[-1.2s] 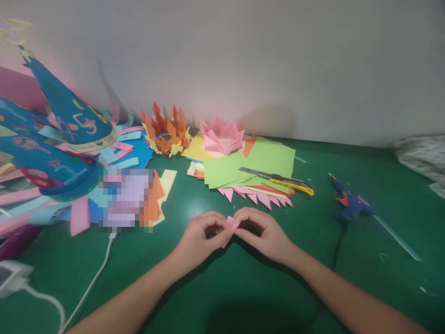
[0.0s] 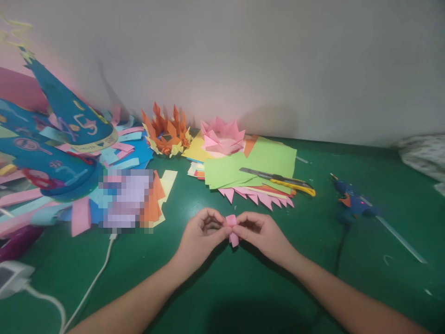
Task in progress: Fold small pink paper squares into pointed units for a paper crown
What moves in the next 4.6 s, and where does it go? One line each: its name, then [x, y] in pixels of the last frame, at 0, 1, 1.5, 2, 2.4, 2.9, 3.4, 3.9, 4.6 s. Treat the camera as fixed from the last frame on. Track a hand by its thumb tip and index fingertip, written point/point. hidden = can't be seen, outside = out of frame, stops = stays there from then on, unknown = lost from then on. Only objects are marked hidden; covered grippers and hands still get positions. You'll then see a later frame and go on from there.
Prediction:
left hand: [248, 232]/[235, 227] [249, 233]/[235, 236] [243, 233]/[245, 233] [242, 236]/[249, 234] [242, 234]/[247, 236] [244, 236]/[248, 241] [244, 239]/[250, 239] [248, 243]/[250, 237] [249, 247]/[251, 237]
right hand: [246, 232]/[247, 236] [245, 231]/[256, 239] [248, 226]/[248, 231] [248, 225]/[253, 235] [248, 226]/[252, 236] [246, 224]/[258, 234] [250, 236]/[249, 242] [252, 245]/[246, 245] [253, 247]/[247, 245]

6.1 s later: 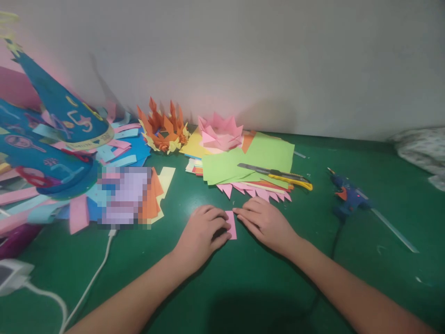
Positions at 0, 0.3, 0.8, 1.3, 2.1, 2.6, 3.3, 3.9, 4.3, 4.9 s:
left hand: [245, 237]/[245, 234] [245, 236]/[246, 234] [230, 218]/[238, 217] [233, 226]/[247, 232] [248, 235]/[246, 219] [248, 236]/[242, 223] [245, 230]/[235, 227] [242, 231]/[248, 231] stops
right hand: [254, 219]/[246, 216] [257, 239]/[250, 243] [244, 253]/[254, 231] [256, 234]/[253, 226] [250, 224]/[250, 222] [249, 229]/[246, 226] [245, 232]/[243, 227] [251, 222]/[243, 218] [249, 219]/[242, 213] [248, 220]/[243, 222]

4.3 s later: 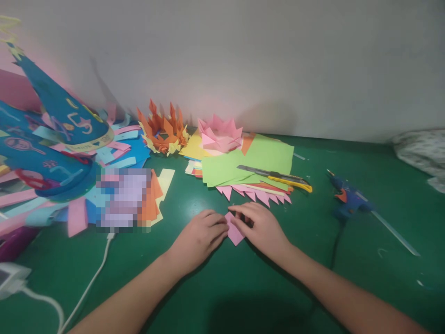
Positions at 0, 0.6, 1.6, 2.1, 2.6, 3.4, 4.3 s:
right hand: [248, 221]/[241, 216] [247, 222]/[242, 224] [248, 225]/[244, 228] [258, 225]/[248, 228] [255, 226]/[244, 227] [250, 224]/[249, 223] [252, 225]/[249, 227]

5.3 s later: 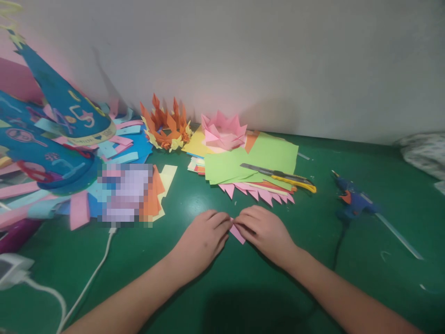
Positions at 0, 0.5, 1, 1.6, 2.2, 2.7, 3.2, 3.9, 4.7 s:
small pink paper square: [237, 232] [237, 232] [238, 232] [238, 232] [237, 227] [236, 222] [233, 224] [232, 219] [234, 218]
left hand: [243, 236]/[250, 230] [242, 235]/[249, 230] [243, 236]/[250, 231] [242, 236]/[249, 233] [241, 237]/[249, 229] [236, 233]/[251, 235] [242, 234]/[247, 239] [244, 232]/[245, 235] [244, 231]/[247, 231]
right hand: [251, 226]/[248, 229] [252, 228]/[249, 231] [253, 228]/[251, 230] [254, 228]/[250, 231] [257, 236]/[257, 231] [261, 221]/[253, 226] [254, 235]/[247, 233] [247, 233]/[249, 236] [248, 229]/[248, 231]

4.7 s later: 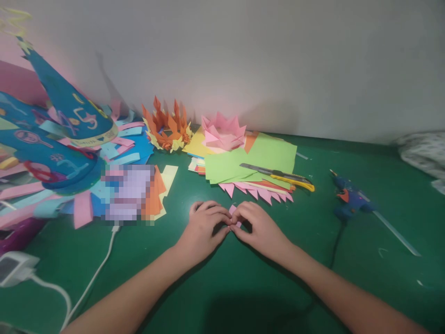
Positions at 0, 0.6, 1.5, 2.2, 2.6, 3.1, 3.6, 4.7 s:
left hand: [244, 229]/[247, 229] [241, 230]/[244, 237] [244, 230]/[246, 235] [242, 229]/[243, 231] [241, 229]/[242, 231] [239, 232]/[242, 240] [239, 236]/[243, 240] [241, 241]/[251, 240]
right hand: [248, 227]/[249, 229] [260, 231]/[248, 236] [250, 227]/[247, 232] [247, 223]/[248, 229] [246, 223]/[247, 227] [245, 223]/[247, 227] [246, 224]/[248, 226] [269, 211]/[258, 213]

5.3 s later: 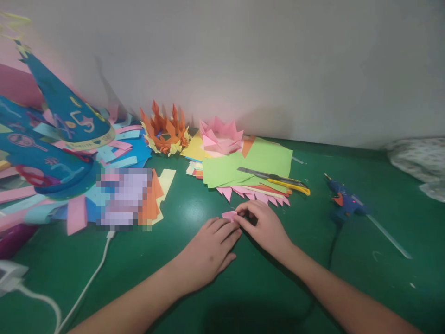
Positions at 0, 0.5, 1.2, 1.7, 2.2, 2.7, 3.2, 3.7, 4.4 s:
right hand: [253, 219]/[252, 219] [253, 219]/[247, 210] [251, 219]/[247, 223] stops

